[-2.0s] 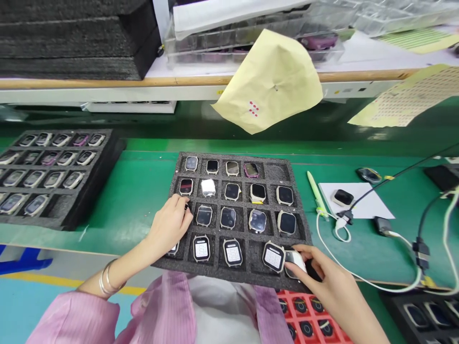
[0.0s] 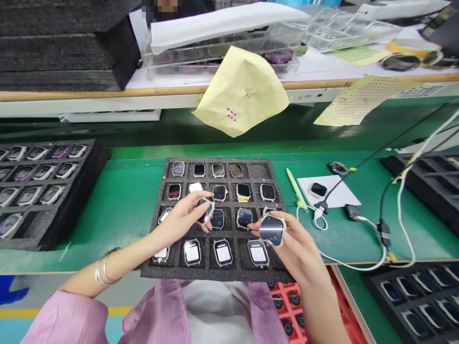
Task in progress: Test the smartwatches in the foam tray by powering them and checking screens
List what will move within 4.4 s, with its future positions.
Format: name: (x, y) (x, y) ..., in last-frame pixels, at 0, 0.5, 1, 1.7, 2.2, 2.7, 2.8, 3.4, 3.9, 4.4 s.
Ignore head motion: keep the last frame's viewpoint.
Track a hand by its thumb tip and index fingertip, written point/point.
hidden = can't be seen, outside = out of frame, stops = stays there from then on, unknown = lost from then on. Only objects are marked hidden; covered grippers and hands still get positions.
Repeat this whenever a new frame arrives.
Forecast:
silver square smartwatch: (272, 229) (261, 229) (258, 230) (258, 233) (280, 248) (291, 254) (286, 247) (258, 229) (256, 230) (277, 252)
silver square smartwatch: (205, 210) (214, 216) (217, 221) (215, 224) (218, 228) (220, 232) (222, 228) (224, 224) (223, 224) (220, 227)
left hand: (212, 202)/(215, 199) (222, 223)/(225, 204) (224, 229)/(231, 207) (223, 229)/(231, 211) unknown
right hand: (282, 229)/(270, 215) (269, 230)/(259, 214) (263, 235)/(256, 218) (264, 240)/(259, 220) (273, 256)/(264, 229) (282, 260)/(273, 232) (281, 252)/(271, 227) (260, 230)/(252, 206) (256, 228)/(249, 206) (273, 264)/(265, 231)

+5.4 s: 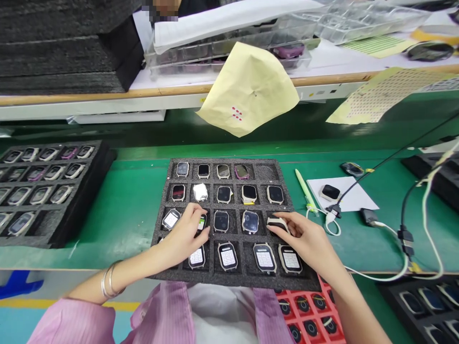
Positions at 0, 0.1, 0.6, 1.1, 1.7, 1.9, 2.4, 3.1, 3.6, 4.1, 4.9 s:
silver square smartwatch: (278, 224) (280, 224) (297, 231) (274, 214) (279, 216) (276, 220) (272, 227) stops
left hand: (207, 225)/(210, 214) (210, 226)/(210, 216) (217, 223)/(220, 218) (237, 214)/(239, 211) (239, 208)/(245, 204) (241, 229)/(243, 211) (232, 230)/(240, 209) (234, 233)/(242, 211) (236, 235)/(243, 214) (234, 233)/(242, 215) (228, 225)/(236, 203)
right hand: (271, 222)/(273, 218) (274, 223)/(275, 223) (295, 221)/(287, 219) (282, 215)/(273, 196) (290, 211)/(274, 197) (286, 215)/(270, 202) (281, 225)/(268, 208) (276, 229)/(264, 209) (272, 233)/(263, 212) (272, 234)/(262, 213) (275, 232)/(267, 211)

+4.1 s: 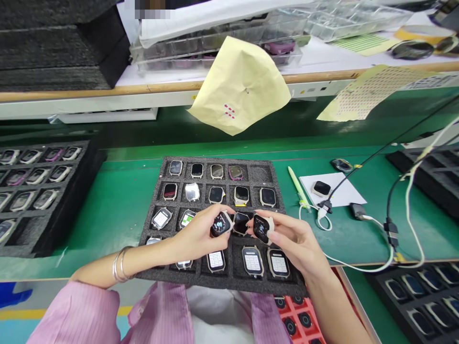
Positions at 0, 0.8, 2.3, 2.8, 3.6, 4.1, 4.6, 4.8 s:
left hand: (229, 233)/(236, 214) (223, 224)/(231, 203) (229, 227)/(235, 207) (230, 230)/(229, 217) (225, 234)/(229, 219) stops
right hand: (266, 232)/(257, 211) (270, 230)/(261, 210) (266, 226)/(258, 198) (266, 239)/(256, 216) (268, 243)/(259, 219) (268, 245)/(262, 223) (271, 243)/(265, 221) (271, 241)/(264, 219)

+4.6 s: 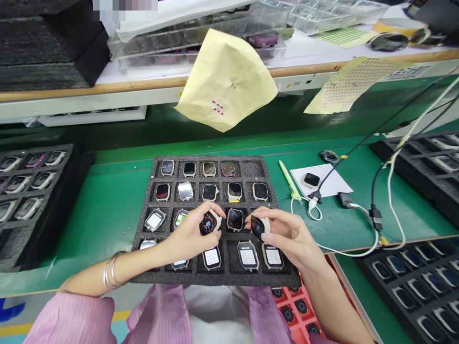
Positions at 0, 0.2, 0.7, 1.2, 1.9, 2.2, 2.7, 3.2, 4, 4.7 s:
silver square smartwatch: (260, 227) (260, 226) (260, 227) (253, 221) (251, 222) (254, 228) (256, 228) (256, 229) (270, 243) (254, 224)
silver square smartwatch: (210, 223) (211, 222) (210, 222) (217, 220) (211, 221) (212, 227) (211, 226) (211, 227) (208, 230) (220, 224)
left hand: (217, 232)/(223, 216) (217, 231)/(223, 215) (222, 233)/(225, 214) (219, 222)/(227, 205) (225, 231)/(225, 215) (217, 239)/(220, 227) (218, 237)/(221, 226) (218, 236)/(220, 224) (218, 238)/(216, 229) (222, 224)/(229, 210)
right hand: (264, 236)/(257, 215) (263, 234)/(256, 213) (264, 232)/(255, 210) (258, 220)/(246, 198) (257, 224)/(247, 196) (259, 238)/(250, 214) (260, 238)/(252, 216) (261, 239)/(254, 217) (278, 254)/(268, 229) (257, 223)/(247, 199)

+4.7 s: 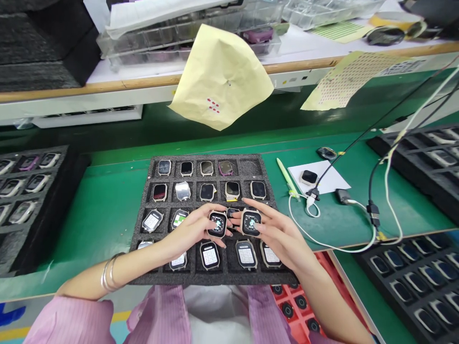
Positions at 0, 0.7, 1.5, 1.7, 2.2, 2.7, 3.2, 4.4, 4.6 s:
silver square smartwatch: (251, 223) (251, 223) (253, 221) (255, 219) (256, 225) (260, 223) stops
left hand: (219, 224)/(227, 210) (226, 237)/(225, 219) (230, 234)/(226, 223) (230, 233)/(228, 222) (223, 232)/(223, 222) (220, 229)/(220, 221) (218, 228)/(218, 219) (222, 226)/(232, 210) (222, 228)/(232, 211)
right hand: (255, 222)/(244, 198) (258, 224)/(248, 196) (260, 221)/(246, 203) (258, 225)/(249, 204) (260, 229)/(251, 210) (266, 227)/(256, 207) (265, 225)/(255, 206) (259, 220)/(249, 195) (258, 221)/(250, 195)

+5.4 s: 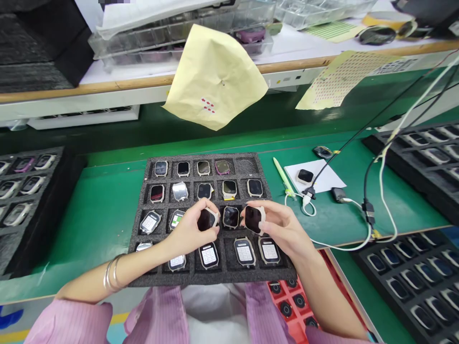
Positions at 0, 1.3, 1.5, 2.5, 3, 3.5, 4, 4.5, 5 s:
silver square smartwatch: (254, 219) (249, 218) (249, 217) (247, 208) (247, 209) (241, 209) (243, 213) (243, 214) (260, 216)
silver square smartwatch: (207, 220) (204, 215) (203, 214) (201, 205) (200, 205) (210, 211) stops
left hand: (215, 229)/(216, 218) (211, 222)/(212, 213) (208, 222)/(210, 213) (209, 213)/(209, 203) (208, 213)/(209, 203) (213, 207)/(220, 200) (212, 214)/(222, 201) (213, 221)/(224, 200) (221, 212)/(223, 204)
right hand: (256, 223)/(247, 203) (251, 220)/(245, 202) (251, 220)/(245, 202) (249, 211)/(243, 194) (249, 213)/(243, 197) (244, 207)/(235, 188) (245, 209)/(237, 192) (241, 226)/(237, 190) (260, 225)/(254, 202)

